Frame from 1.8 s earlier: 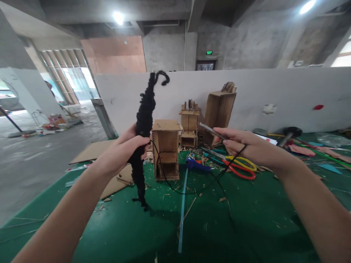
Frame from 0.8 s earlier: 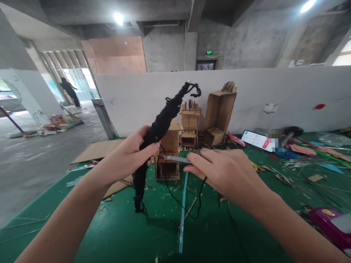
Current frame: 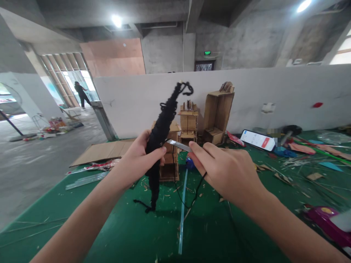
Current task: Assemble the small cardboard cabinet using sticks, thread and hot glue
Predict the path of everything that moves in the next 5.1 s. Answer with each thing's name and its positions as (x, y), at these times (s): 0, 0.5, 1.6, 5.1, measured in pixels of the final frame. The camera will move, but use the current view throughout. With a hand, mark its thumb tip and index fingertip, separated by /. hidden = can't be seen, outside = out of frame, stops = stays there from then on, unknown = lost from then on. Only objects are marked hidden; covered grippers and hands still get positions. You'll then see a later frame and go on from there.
black yarn bundle: (157, 140) (154, 142) (165, 146) (83, 179)
silver utility knife: (181, 146) (181, 145) (215, 117) (224, 133)
length of black thread: (188, 207) (185, 213) (202, 199) (135, 159)
left hand: (168, 147)/(165, 139) (172, 146)/(168, 149) (177, 157)/(170, 169) (127, 136)/(119, 151)
right hand: (196, 154)/(192, 144) (193, 156)/(193, 147) (223, 129)/(223, 127) (230, 148)/(226, 136)

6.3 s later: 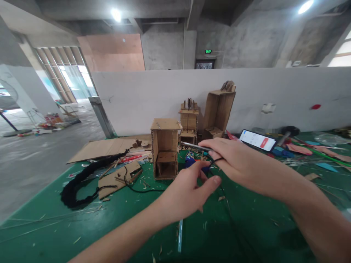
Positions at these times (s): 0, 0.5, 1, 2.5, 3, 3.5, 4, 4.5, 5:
silver utility knife: (196, 147) (213, 152) (224, 156) (235, 180) stops
length of black thread: (151, 191) (175, 188) (161, 202) (157, 213) (156, 211) (156, 211) (143, 191) (146, 200) (145, 198)
left hand: (219, 174)/(214, 170) (178, 146)/(171, 166) (165, 158)/(157, 170) (160, 182)/(148, 195) (165, 151)/(157, 129) unknown

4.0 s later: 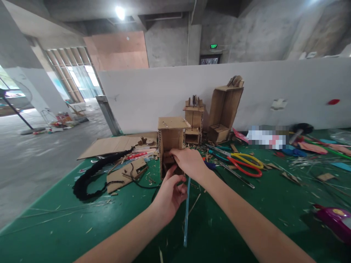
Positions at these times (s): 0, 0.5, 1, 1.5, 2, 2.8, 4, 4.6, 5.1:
length of black thread: (149, 187) (153, 196) (152, 194) (152, 193) (152, 194) (152, 193) (152, 193) (168, 193) (159, 201)
left hand: (184, 176)/(179, 167) (186, 185)/(179, 172) (183, 174)/(175, 162) (180, 169)/(175, 166) (179, 168)/(174, 164) (176, 166)/(174, 165) (178, 168)/(175, 162) (162, 174)/(163, 165) (164, 169)/(173, 155)
right hand: (174, 155)/(170, 155) (175, 156)/(171, 158) (174, 159)/(172, 159) (173, 156)/(171, 157) (173, 156)/(171, 157) (174, 156)/(171, 156) (181, 149)/(179, 149) (175, 168)/(173, 167) (169, 162)/(172, 164)

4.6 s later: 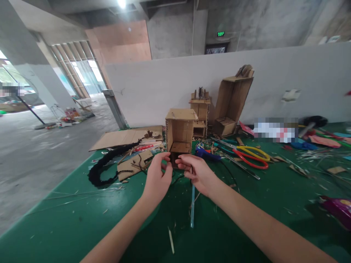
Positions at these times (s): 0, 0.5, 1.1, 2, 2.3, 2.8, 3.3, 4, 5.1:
length of black thread: (175, 180) (167, 188) hidden hidden (169, 187) (166, 185) (168, 185) hidden hidden
small cardboard cabinet: (180, 137) (179, 137) (180, 135) (180, 135) (176, 133) (167, 132) (166, 130) (158, 149) (161, 155)
long translucent blue glue stick: (193, 196) (193, 196) (183, 198) (182, 197) (179, 188) (179, 191) (187, 202) (182, 208) (182, 208)
left hand: (170, 163)/(171, 155) (171, 159)/(179, 146) (172, 163)/(180, 154) (172, 161)/(180, 152) (175, 156)/(179, 144) (170, 153)/(173, 141) (168, 145)/(172, 140) (172, 157)/(172, 151) (173, 164)/(172, 156)
right hand: (182, 157)/(180, 156) (175, 153)/(179, 154) (183, 144)/(179, 145) (182, 144)/(179, 144) (181, 141)/(178, 142) (173, 142)/(171, 144) (182, 156)/(178, 156) (175, 151)/(172, 153) (180, 159)/(178, 160)

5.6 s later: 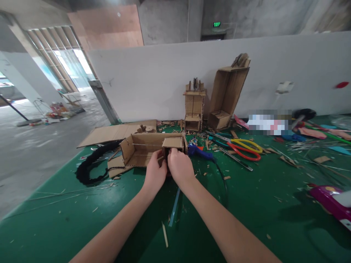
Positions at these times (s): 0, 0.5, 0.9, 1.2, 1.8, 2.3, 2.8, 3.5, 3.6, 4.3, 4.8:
length of black thread: hidden hidden hidden hidden hidden hidden hidden hidden hidden (164, 176) (174, 174)
long translucent blue glue stick: (176, 202) (176, 202) (176, 202) (176, 202) (176, 202) (176, 202) (176, 202) (176, 202) (176, 202) (176, 202) (179, 189)
right hand: (172, 153)/(171, 155) (172, 154)/(170, 155) (170, 154)/(168, 155) (172, 153)/(170, 155) (172, 154)/(170, 155) (171, 153)/(169, 155) (171, 154)/(169, 155) (170, 154)/(169, 155) (170, 154)/(169, 155) (168, 154)/(166, 156) (197, 179)/(192, 180)

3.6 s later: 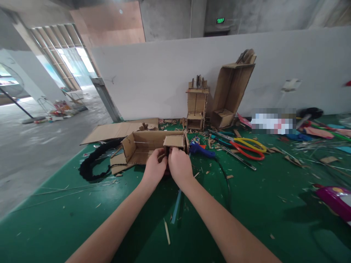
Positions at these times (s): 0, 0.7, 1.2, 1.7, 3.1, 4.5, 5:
length of black thread: hidden (166, 173) (176, 172) (175, 173) (169, 168) (170, 162) (168, 159)
long translucent blue glue stick: (178, 202) (178, 202) (182, 187) (179, 199) stops
thin wooden stick: (196, 175) (196, 175) (196, 175) (196, 175) (176, 159) (170, 155) (171, 150)
left hand: (167, 156)/(168, 150) (166, 152)/(163, 153) (166, 154)/(162, 152) (165, 154)/(162, 153) (165, 156)/(158, 150) (167, 162)/(171, 159) (168, 156)/(167, 156)
right hand: (172, 151)/(171, 153) (170, 151)/(169, 154) (200, 178)/(194, 178) (212, 179)/(200, 181) (175, 160)/(171, 156) (172, 161)/(169, 150) (174, 157)/(169, 149)

